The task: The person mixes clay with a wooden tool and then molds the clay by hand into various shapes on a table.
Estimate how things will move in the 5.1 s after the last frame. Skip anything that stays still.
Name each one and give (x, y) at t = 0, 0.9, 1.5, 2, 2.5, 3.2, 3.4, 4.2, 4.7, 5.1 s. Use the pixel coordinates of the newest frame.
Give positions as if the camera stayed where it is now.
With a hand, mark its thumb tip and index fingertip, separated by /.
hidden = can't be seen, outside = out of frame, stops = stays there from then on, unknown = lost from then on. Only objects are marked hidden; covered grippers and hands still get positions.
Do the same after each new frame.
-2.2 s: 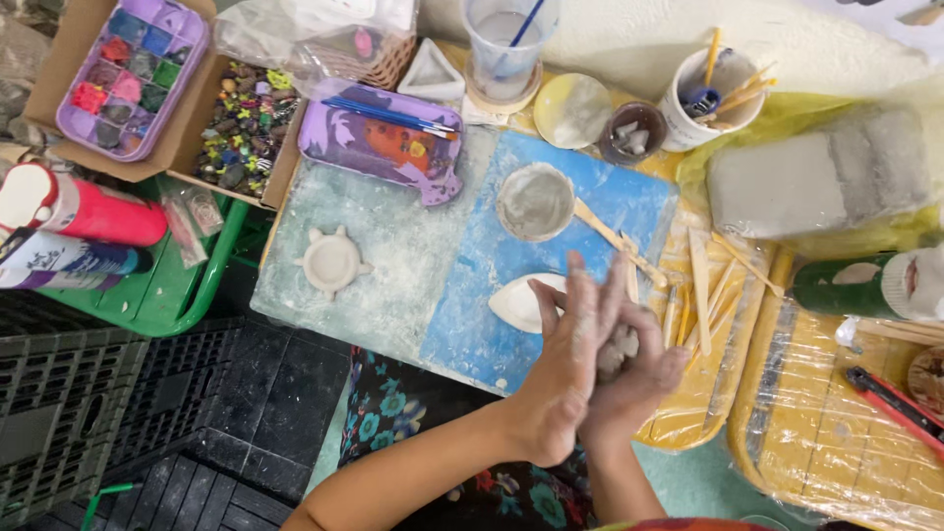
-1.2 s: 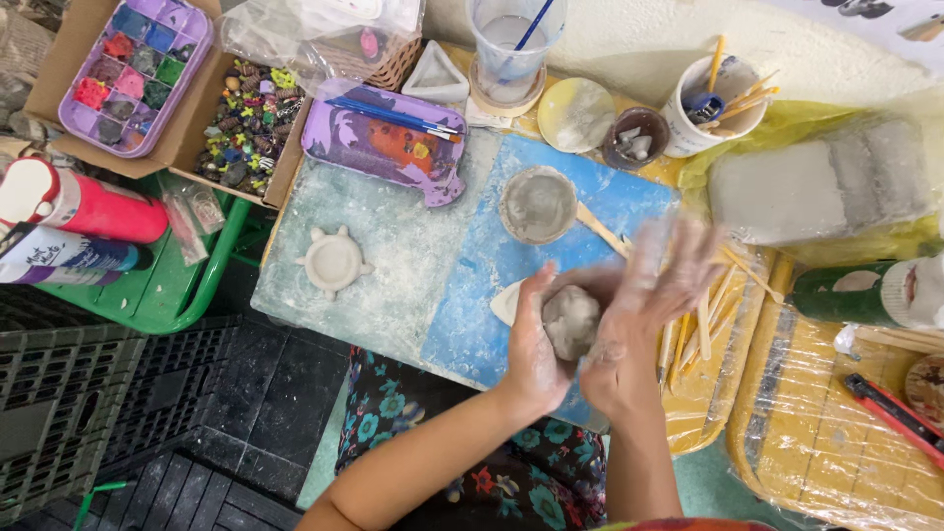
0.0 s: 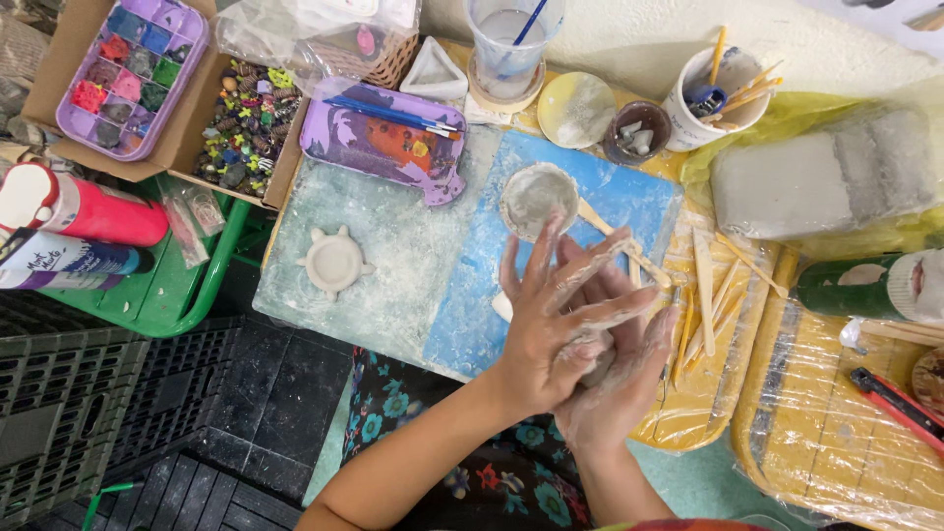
small lump of gray clay: (593, 354) (542, 345) (550, 330) (447, 255) (496, 227) (520, 238) (515, 235) (511, 234) (521, 246) (523, 248)
clay-coated cup of gray slip: (538, 202) (538, 202) (538, 202) (538, 202) (534, 197) (553, 203) (549, 202) (546, 202) (555, 212) (561, 214)
flat wooden sculpting tool: (622, 243) (622, 243) (622, 243) (617, 221) (659, 217) (612, 195) (604, 187) (615, 192) (618, 233) (621, 242)
left hand: (608, 340)/(648, 299) (544, 245)/(619, 231) (571, 324)/(566, 300) (496, 255)/(480, 226) (544, 251)/(512, 161) (557, 251)/(534, 172) (555, 252)/(532, 170) (559, 251)/(527, 169) (552, 261)/(542, 178) (548, 265)/(551, 183)
right hand: (677, 316)/(597, 263) (559, 327)/(553, 347) (669, 313)/(669, 268) (612, 224)/(630, 208) (663, 219)/(680, 219) (615, 193)/(623, 200) (606, 189)/(616, 189) (625, 178)/(636, 190) (613, 237)/(618, 242) (625, 242)/(626, 249)

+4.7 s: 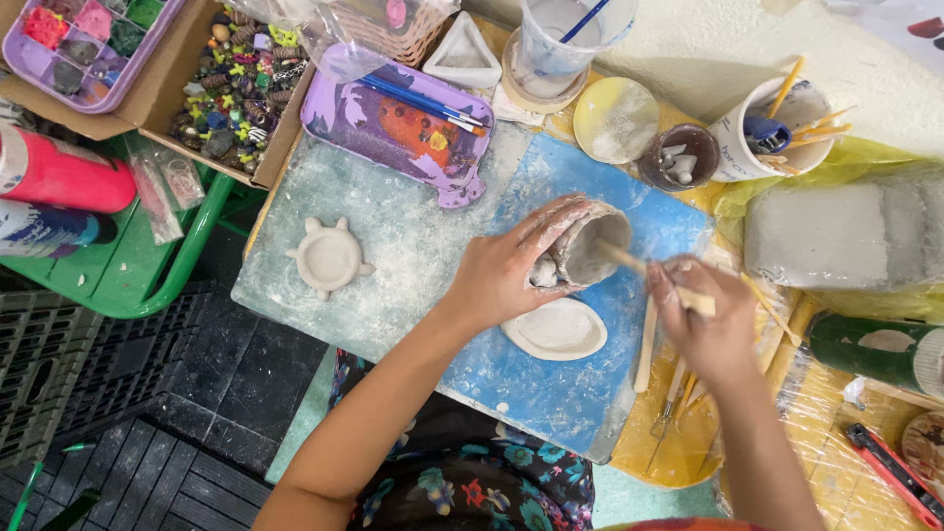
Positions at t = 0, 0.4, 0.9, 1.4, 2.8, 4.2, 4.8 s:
small lump of gray clay: (544, 273) (546, 275) (539, 267) (532, 253) (525, 244) (525, 255) (527, 258)
clay-coated cup of gray slip: (590, 245) (597, 247) (595, 246) (593, 239) (583, 248) (586, 266) (585, 270)
flat wooden sculpting tool: (655, 274) (660, 290) (629, 289) (632, 279) (616, 258) (631, 314) (634, 298)
left hand: (575, 291)/(581, 203) (570, 294)/(590, 211) (575, 292)/(585, 203) (580, 288)/(579, 194) (560, 298)/(584, 209) (554, 312)/(590, 223) (552, 312)/(590, 230)
right hand: (645, 273)/(650, 278) (661, 286)/(661, 291) (622, 288)/(631, 294) (618, 279)/(625, 281) (609, 256)/(617, 249) (623, 308)/(630, 313) (613, 313)/(620, 316)

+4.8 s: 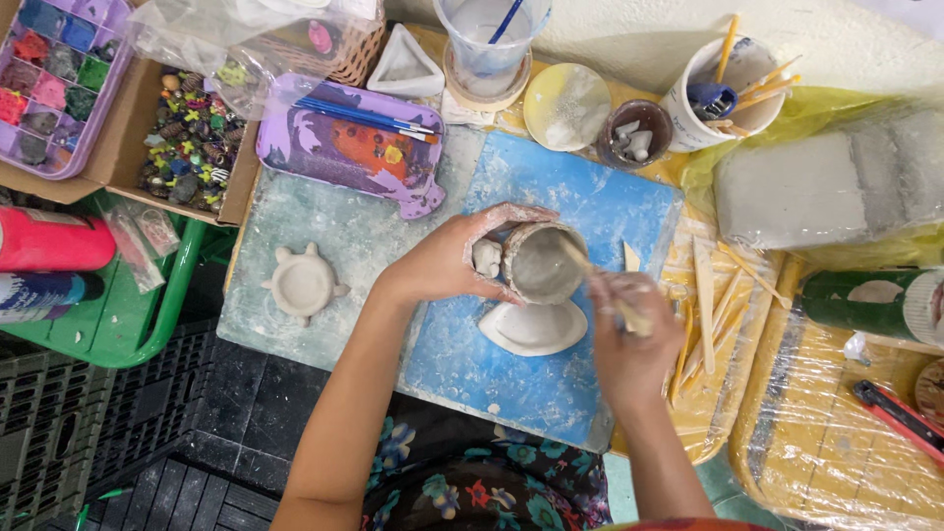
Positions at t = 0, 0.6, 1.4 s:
flat wooden sculpting tool: (602, 283) (563, 309) (572, 303)
right hand: (582, 302)/(588, 304) (563, 309)/(565, 302) (572, 304)/(582, 298)

